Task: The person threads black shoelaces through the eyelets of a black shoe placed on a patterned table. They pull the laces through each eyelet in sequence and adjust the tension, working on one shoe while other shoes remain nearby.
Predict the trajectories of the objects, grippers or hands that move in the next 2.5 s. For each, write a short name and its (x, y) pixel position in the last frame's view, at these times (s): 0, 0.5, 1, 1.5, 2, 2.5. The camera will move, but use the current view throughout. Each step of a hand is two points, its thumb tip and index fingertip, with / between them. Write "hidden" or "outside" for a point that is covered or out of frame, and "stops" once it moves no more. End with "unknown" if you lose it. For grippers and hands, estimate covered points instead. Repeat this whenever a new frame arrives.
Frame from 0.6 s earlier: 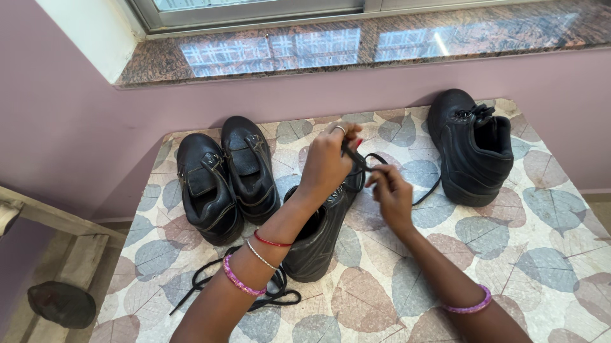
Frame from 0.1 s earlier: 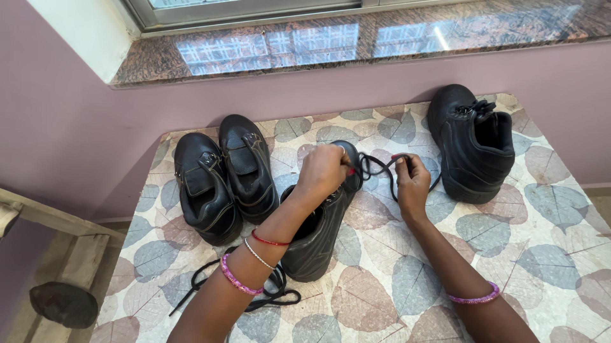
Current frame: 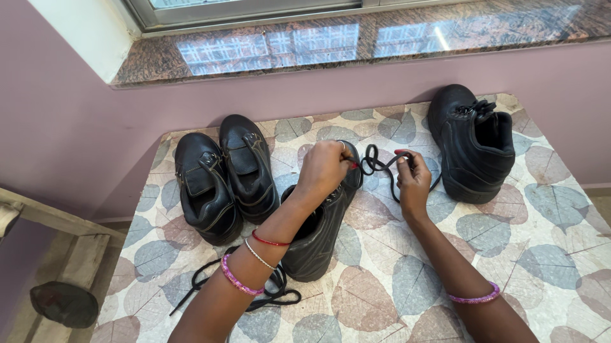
black shoe with metal eyelets: (320, 222) (320, 222) (320, 222) (318, 212) (324, 234) (331, 236)
black shoelace: (380, 167) (381, 174) (377, 177) (376, 179) (412, 199) (415, 197)
left hand: (347, 162)/(350, 159) (357, 153)/(361, 146) (339, 144)/(337, 141) (312, 186)/(314, 176) (336, 186)/(323, 187) (336, 186)/(333, 181)
right hand: (401, 161)/(396, 157) (407, 159)/(407, 152) (382, 171)/(380, 156) (391, 163)/(382, 146) (352, 170)/(346, 157) (354, 176)/(351, 162)

